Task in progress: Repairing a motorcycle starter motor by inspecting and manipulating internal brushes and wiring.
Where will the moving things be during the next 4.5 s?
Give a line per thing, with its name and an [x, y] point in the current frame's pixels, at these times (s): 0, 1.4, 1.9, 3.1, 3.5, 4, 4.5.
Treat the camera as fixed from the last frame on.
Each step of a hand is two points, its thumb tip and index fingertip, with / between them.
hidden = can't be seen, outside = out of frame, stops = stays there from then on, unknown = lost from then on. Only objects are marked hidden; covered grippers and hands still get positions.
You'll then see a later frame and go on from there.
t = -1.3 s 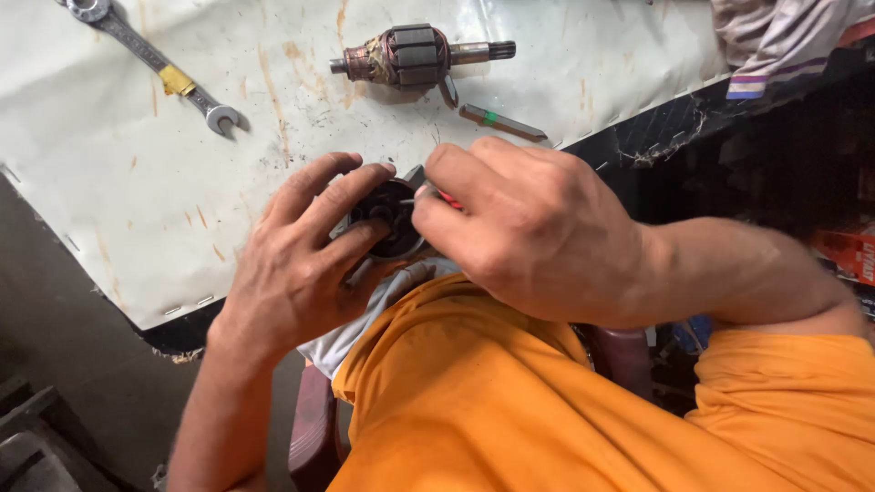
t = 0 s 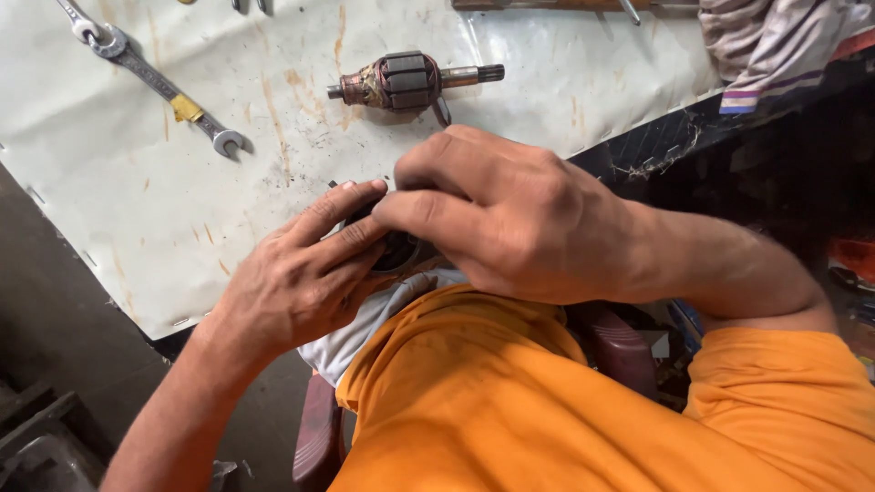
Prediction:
round metal starter brush housing: [391, 243] [382, 225] [387, 220] [395, 220] stops
red-handled screwdriver: hidden [483, 217] [464, 187] [449, 172] [448, 167] [450, 171] [464, 259]
left hand: [356, 279]/[377, 247] [368, 266]/[373, 234] [376, 267]/[374, 227] [380, 248]/[379, 226] [380, 246]/[378, 223] [379, 246]/[382, 219] [381, 255]/[377, 222]
right hand: [415, 216]/[384, 201] [440, 225]/[434, 214] [514, 173]/[490, 174] [482, 137]/[477, 155] [480, 127]/[477, 146] [490, 153]/[481, 166] [456, 275]/[462, 251]

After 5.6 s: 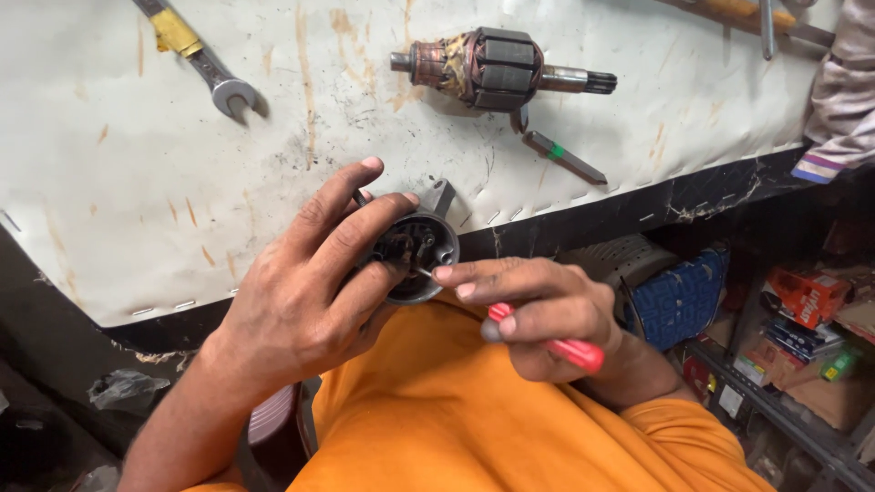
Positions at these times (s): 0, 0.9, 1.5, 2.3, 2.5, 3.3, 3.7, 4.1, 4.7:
round metal starter brush housing: [414, 256] [413, 253] [410, 262] [420, 257] [416, 258] [410, 261] [407, 271] [359, 226] [364, 205]
red-handled screwdriver: [503, 316] [488, 317] [486, 340] [494, 333] [495, 332] [642, 345] [513, 271] [623, 269] [498, 239]
left hand: [389, 287]/[380, 267] [385, 284]/[399, 250] [379, 286]/[408, 259] [386, 282]/[392, 274] [393, 281]/[393, 269] [374, 293]/[390, 275] [398, 311]/[395, 281] [342, 276]/[346, 245] [364, 274]/[347, 206]
right hand: [489, 318]/[506, 320] [475, 347]/[488, 318] [458, 352]/[478, 307] [443, 283]/[418, 258] [440, 279]/[417, 256] [557, 310]/[573, 311] [478, 271]/[455, 252] [567, 307]/[548, 238] [467, 256]/[472, 230]

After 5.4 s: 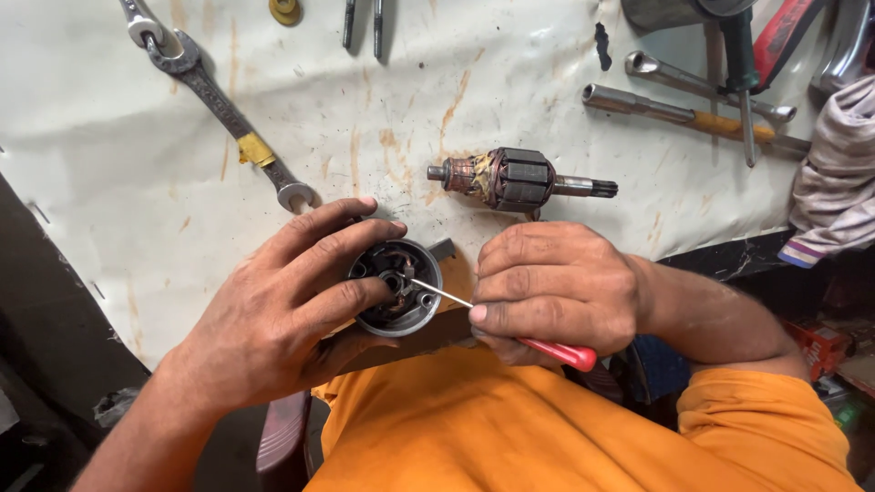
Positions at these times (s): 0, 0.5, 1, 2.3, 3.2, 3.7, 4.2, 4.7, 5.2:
round metal starter brush housing: [395, 287] [397, 293] [400, 294] [395, 302] [375, 314] [374, 295] [425, 314] [426, 313] [411, 312]
red-handled screwdriver: [503, 320] [492, 337] [491, 334] [490, 332] [451, 292] [458, 301] [455, 353] [470, 356] [559, 381]
left hand: [386, 346]/[386, 287] [382, 349]/[385, 300] [378, 344]/[385, 301] [377, 359]/[377, 316] [368, 376]/[366, 336] [389, 357]/[383, 314] [389, 350]/[388, 334] [392, 344]/[394, 333] [388, 347]/[400, 327]
right hand: [472, 334]/[477, 308] [467, 338]/[471, 321] [456, 327]/[465, 313] [485, 320]/[445, 306] [411, 351]/[395, 311] [421, 323]/[425, 315] [455, 327]/[458, 321] [455, 325]/[458, 316] [536, 379]/[537, 364]

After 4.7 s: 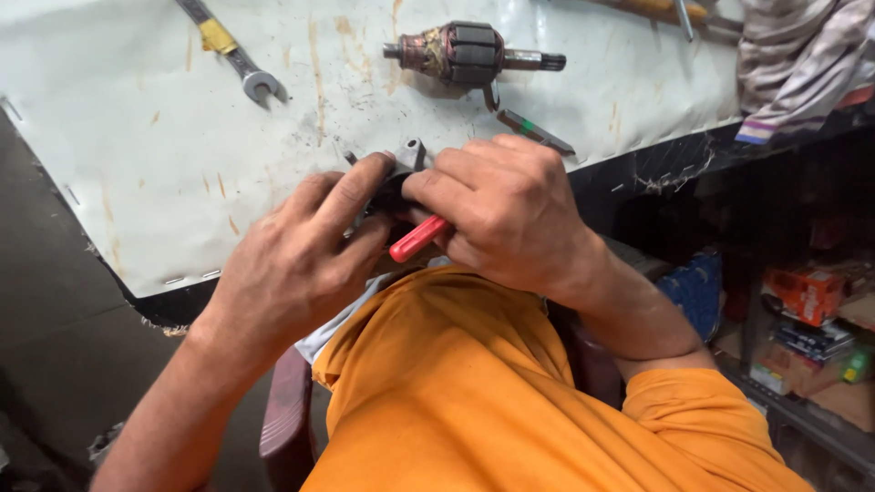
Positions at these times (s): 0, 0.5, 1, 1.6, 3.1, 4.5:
round metal starter brush housing: [392, 198] [385, 214] [381, 222] [389, 203] [386, 193] [397, 214]
red-handled screwdriver: [437, 227] [530, 238] [474, 259] [450, 207] [441, 214] [452, 253]
left hand: [368, 244]/[367, 227] [367, 252]/[374, 225] [358, 264]/[375, 231] [363, 248]/[363, 240] [363, 254]/[366, 216] [363, 259]/[363, 240]
right hand: [419, 200]/[419, 186] [504, 240]/[502, 225] [438, 255]/[438, 238] [393, 204]/[430, 202] [405, 202]/[419, 190] [410, 239]/[438, 246]

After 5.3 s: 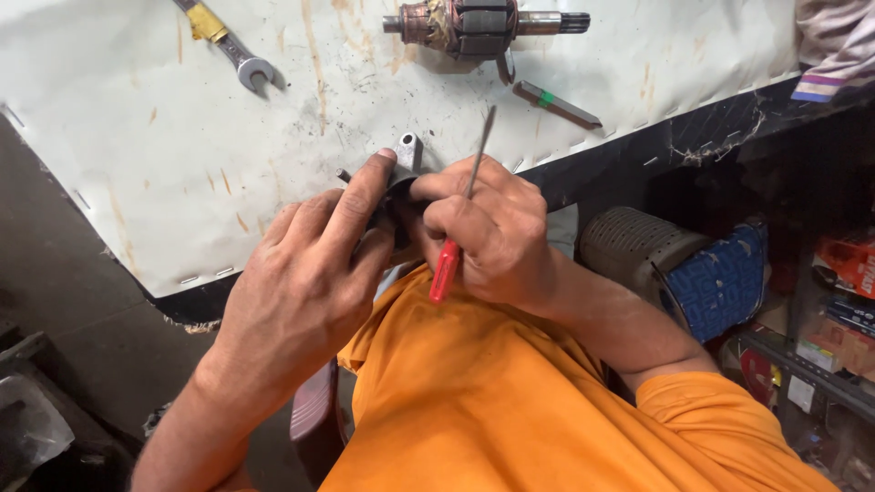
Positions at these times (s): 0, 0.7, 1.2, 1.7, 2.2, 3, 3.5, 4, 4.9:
round metal starter brush housing: [396, 208] [397, 210] [355, 218] [362, 217] [365, 220] [355, 208] [372, 207] [370, 209] [358, 217]
red-handled screwdriver: [458, 225] [510, 229] [572, 124] [543, 82] stops
left hand: [368, 258]/[369, 228] [360, 253]/[378, 219] [353, 255]/[351, 227] [366, 263]/[357, 217] [359, 278]/[354, 246] [355, 258]/[341, 228] [354, 257]/[353, 220] [339, 260]/[361, 217] [336, 263]/[347, 226]
right hand: [420, 212]/[434, 216] [427, 216]/[473, 227] [575, 135]/[553, 105] [381, 200]/[352, 199] [404, 215]/[367, 203] [409, 204]/[421, 186] [425, 213]/[409, 202] [434, 228]/[430, 206] [619, 133]/[644, 120]

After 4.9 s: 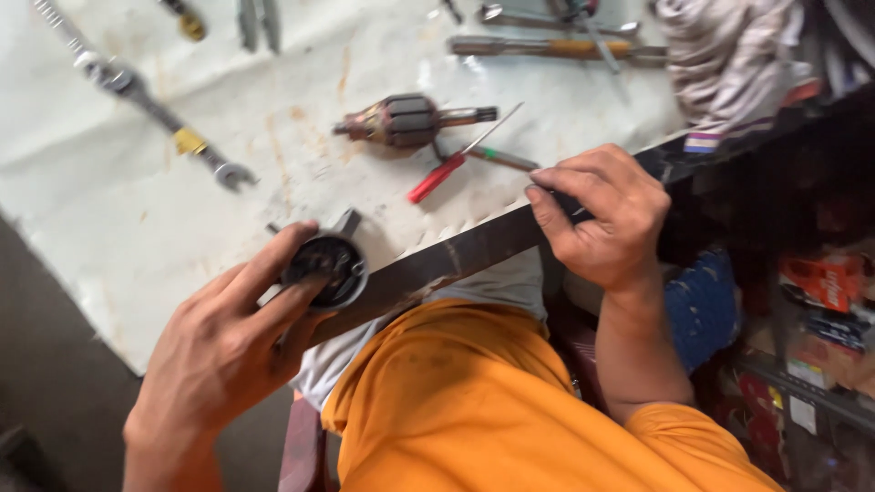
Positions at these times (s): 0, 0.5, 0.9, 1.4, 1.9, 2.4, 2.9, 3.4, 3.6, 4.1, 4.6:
round metal starter brush housing: [327, 269] [336, 263] [341, 264] [341, 264] [339, 264] [340, 268] [342, 268] [348, 266] stops
red-handled screwdriver: [462, 154] [462, 154] [462, 154] [462, 154] [462, 154] [465, 154] [420, 265] [413, 270] [414, 268] [401, 287] [393, 312]
left hand: [310, 310]/[317, 277] [317, 311]/[322, 276] [315, 309]/[328, 272] [322, 308]/[329, 270] [321, 307]/[328, 270] [315, 313]/[325, 277] [322, 309]/[335, 270] [329, 311]/[338, 272] [326, 311]/[338, 273] [330, 309]/[341, 277] [323, 306]/[335, 272]
right hand: [530, 183]/[543, 172] [402, 171]/[384, 76] [402, 185]/[402, 120] [377, 277]/[367, 247] [459, 180]/[463, 169] [456, 181]/[440, 161] [442, 276]/[463, 240] [423, 287]/[436, 269] [418, 286]/[434, 267] [392, 305]/[411, 289] [386, 333]/[401, 323]

